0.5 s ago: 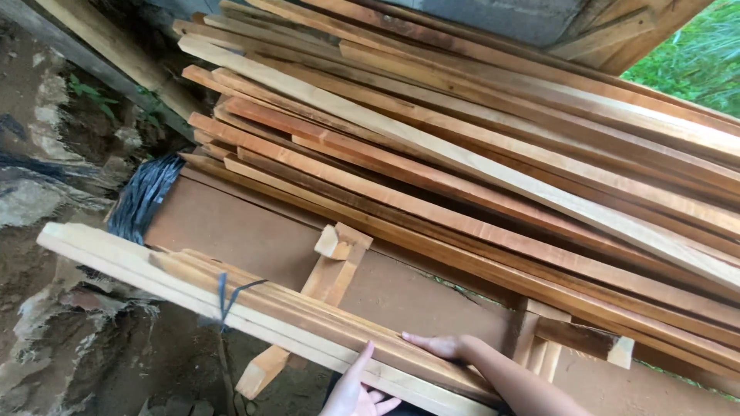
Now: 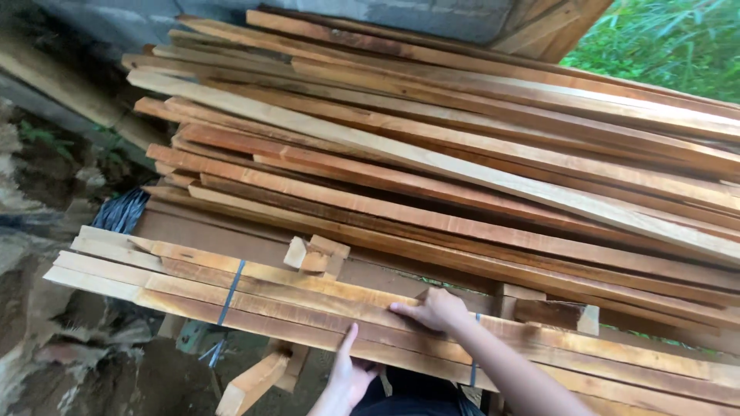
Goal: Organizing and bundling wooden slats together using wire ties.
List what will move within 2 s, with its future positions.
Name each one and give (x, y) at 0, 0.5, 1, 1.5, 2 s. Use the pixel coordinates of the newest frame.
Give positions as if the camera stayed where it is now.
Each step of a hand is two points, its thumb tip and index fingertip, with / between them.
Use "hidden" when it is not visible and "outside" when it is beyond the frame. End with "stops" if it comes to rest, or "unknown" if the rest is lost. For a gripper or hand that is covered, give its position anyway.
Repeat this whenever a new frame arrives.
tied bundle of wooden slats: (387, 329) (391, 325) (401, 323) (401, 322) (409, 314)
left hand: (353, 327)/(364, 329) (345, 318)/(354, 317) (326, 309)/(333, 308) (333, 310)/(337, 309) (410, 356)/(401, 334)
right hand: (392, 308)/(421, 310) (446, 350)/(440, 359) (492, 359)/(468, 353) (498, 359)/(478, 347) (457, 373)/(460, 371)

